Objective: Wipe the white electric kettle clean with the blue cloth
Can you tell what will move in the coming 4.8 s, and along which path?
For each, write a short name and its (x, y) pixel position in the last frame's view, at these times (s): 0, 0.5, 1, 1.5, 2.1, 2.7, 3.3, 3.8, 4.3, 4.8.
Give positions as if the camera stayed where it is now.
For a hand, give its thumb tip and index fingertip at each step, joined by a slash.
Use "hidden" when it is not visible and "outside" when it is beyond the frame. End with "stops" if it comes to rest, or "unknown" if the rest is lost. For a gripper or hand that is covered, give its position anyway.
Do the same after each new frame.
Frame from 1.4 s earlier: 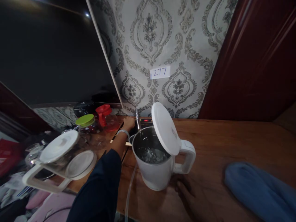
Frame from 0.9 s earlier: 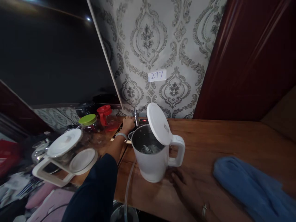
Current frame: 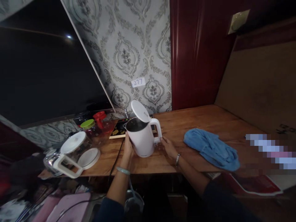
white electric kettle: (142, 137) (142, 137) (142, 137) (152, 141) (150, 138) stops
blue cloth: (211, 148) (211, 148) (211, 148) (211, 148) (211, 148) (211, 148) (211, 148) (211, 148) (211, 148) (204, 143)
left hand: (127, 131)/(133, 128) (134, 133)/(142, 131) (129, 132)/(126, 124) (150, 128)/(144, 112) (142, 128)/(143, 123) (141, 133)/(142, 126) (141, 135)/(142, 127) (141, 137)/(142, 129) (143, 138)/(140, 127) (144, 158)/(146, 153)
right hand: (159, 137)/(158, 139) (169, 142)/(166, 143) (166, 126)/(163, 115) (158, 127)/(156, 114) (167, 128)/(165, 118) (197, 141)/(195, 133) (195, 149)/(190, 147) (194, 150)/(189, 147) (195, 148)/(190, 144) (202, 146)/(201, 141)

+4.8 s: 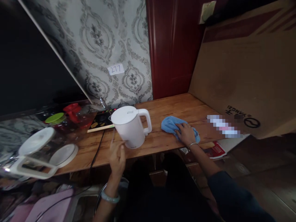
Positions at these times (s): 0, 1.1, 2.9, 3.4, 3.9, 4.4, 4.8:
white electric kettle: (129, 127) (130, 135) (129, 129) stops
blue cloth: (178, 128) (123, 117) hidden (118, 148) (135, 150) (154, 152) (155, 154)
left hand: (123, 147)/(125, 143) (129, 121)/(124, 111) unknown
right hand: (175, 130)/(175, 126) (138, 118)/(136, 111) (142, 116)/(138, 111) (142, 116)/(138, 111) (142, 117)/(137, 110) (165, 136)/(161, 126) (155, 153)/(156, 137)

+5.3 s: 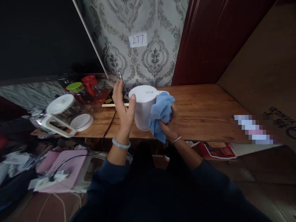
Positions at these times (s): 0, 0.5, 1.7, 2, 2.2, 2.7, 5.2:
blue cloth: (161, 115) (153, 126) (164, 106) (164, 113) (164, 115) (169, 111) hidden
left hand: (134, 96)/(126, 83) (137, 95)/(143, 93) (136, 96)/(141, 93) (135, 96)/(141, 94) (135, 96)/(141, 93) (135, 97)/(141, 94) (131, 93)/(138, 95)
right hand: (158, 120)/(168, 105) (153, 134)/(154, 121) (161, 106)/(168, 96) (161, 114)/(167, 105) (161, 115)/(166, 108) (169, 110)/(168, 106) unknown

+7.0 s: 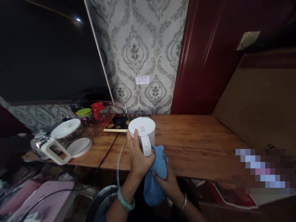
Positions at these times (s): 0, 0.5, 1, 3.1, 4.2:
white electric kettle: (143, 137) (142, 137) (142, 135) (147, 138) (149, 135)
blue cloth: (156, 175) (160, 125) (158, 134) (162, 150) (158, 174)
left hand: (153, 150)/(135, 130) (144, 152)/(132, 132) (143, 153)/(133, 133) (146, 151)/(136, 132) (154, 147)/(140, 133)
right hand: (154, 172)/(155, 158) (157, 133)/(159, 118) (152, 140)/(153, 132) (161, 143)/(156, 144) (154, 175)/(149, 163)

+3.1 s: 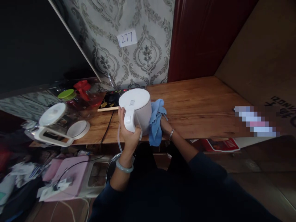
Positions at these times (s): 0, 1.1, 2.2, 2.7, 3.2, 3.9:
blue cloth: (157, 120) (154, 142) (155, 159) (141, 146) (132, 137) (134, 143)
left hand: (139, 125)/(123, 107) (146, 119)/(128, 107) (154, 166)/(134, 140) unknown
right hand: (156, 114)/(151, 116) (150, 143)/(144, 134) (153, 160)/(148, 143) (157, 126)/(154, 117) (155, 129)/(153, 123) (153, 131)/(153, 124)

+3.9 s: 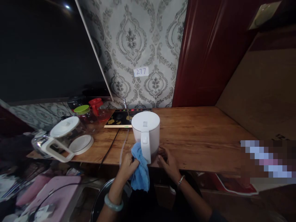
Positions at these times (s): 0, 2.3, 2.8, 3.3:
white electric kettle: (147, 134) (157, 142) (158, 143) (161, 140)
blue cloth: (140, 168) hidden (144, 163) (139, 136)
right hand: (159, 155)/(159, 147) (175, 140)/(174, 140) (175, 140)/(174, 140) (174, 139)/(173, 138)

